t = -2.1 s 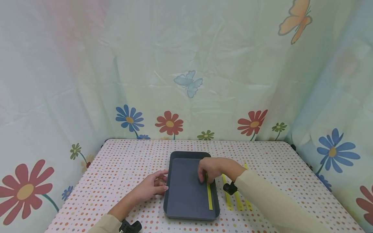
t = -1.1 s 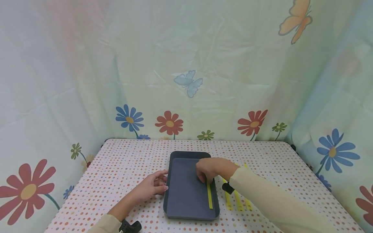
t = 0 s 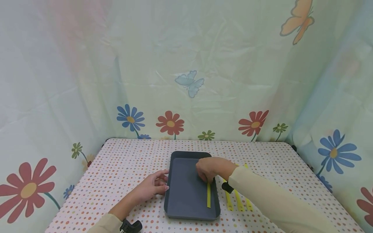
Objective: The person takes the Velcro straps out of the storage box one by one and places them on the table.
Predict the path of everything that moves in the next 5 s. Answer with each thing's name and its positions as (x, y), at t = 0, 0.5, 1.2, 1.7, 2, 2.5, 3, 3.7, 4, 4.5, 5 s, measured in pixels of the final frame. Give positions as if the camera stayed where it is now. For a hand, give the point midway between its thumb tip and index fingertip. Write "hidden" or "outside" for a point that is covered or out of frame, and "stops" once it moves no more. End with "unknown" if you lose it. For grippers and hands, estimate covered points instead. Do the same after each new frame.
yellow Velcro strap: (209, 184) (206, 184) (196, 183) (191, 179) (190, 176) (190, 176) (191, 173) (193, 174) (194, 173) (196, 172) (201, 172)
right hand: (218, 182) (215, 182) (205, 182) (200, 178) (199, 177) (198, 176) (198, 172) (200, 168) (201, 166) (204, 164) (208, 165)

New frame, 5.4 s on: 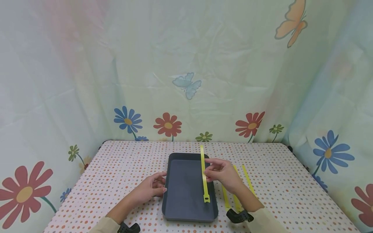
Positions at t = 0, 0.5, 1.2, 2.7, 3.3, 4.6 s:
yellow Velcro strap: (204, 174) (211, 176) (226, 178) (251, 183) (257, 185) (261, 187)
right hand: (212, 166) (219, 167) (234, 169) (257, 173) (264, 176) (267, 181)

